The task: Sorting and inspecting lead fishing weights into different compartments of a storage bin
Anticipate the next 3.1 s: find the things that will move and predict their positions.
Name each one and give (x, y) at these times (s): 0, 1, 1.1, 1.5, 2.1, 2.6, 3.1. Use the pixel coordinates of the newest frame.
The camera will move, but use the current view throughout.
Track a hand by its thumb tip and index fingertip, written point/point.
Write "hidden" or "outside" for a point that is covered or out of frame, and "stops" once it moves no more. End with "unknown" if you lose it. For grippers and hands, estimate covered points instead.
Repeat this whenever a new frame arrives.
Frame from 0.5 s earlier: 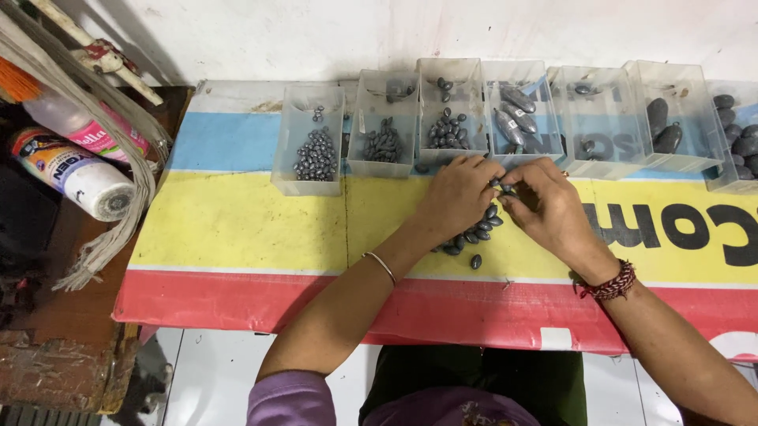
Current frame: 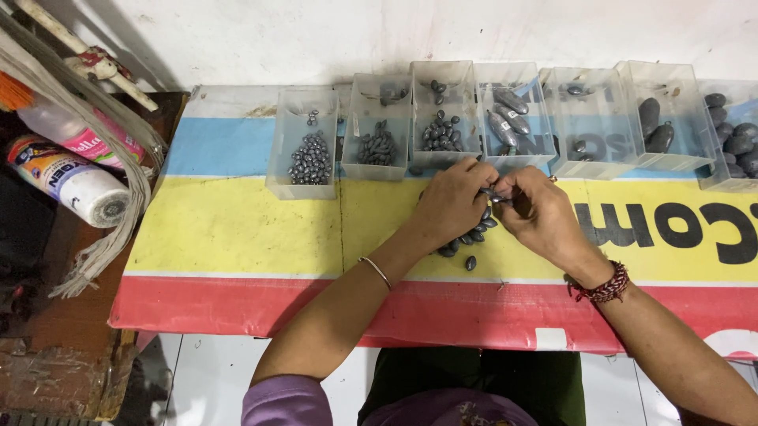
small oval lead weight: (487, 192) (505, 181) (506, 182) (508, 189) stops
small oval lead weight: (497, 198) (512, 190) (514, 190) (521, 191) (521, 195) (522, 196) (516, 198)
left hand: (487, 197)/(490, 185) (496, 180)/(507, 165) (499, 187)/(509, 172) (505, 195)/(513, 180) (510, 203)/(507, 195) (517, 205)/(506, 195) (508, 200)/(498, 191)
right hand: (502, 206)/(500, 189) (515, 198)/(519, 177) (515, 199)/(520, 184) (528, 200)/(526, 187) (530, 202)/(524, 191) (531, 200)/(525, 192) (521, 204)/(515, 190)

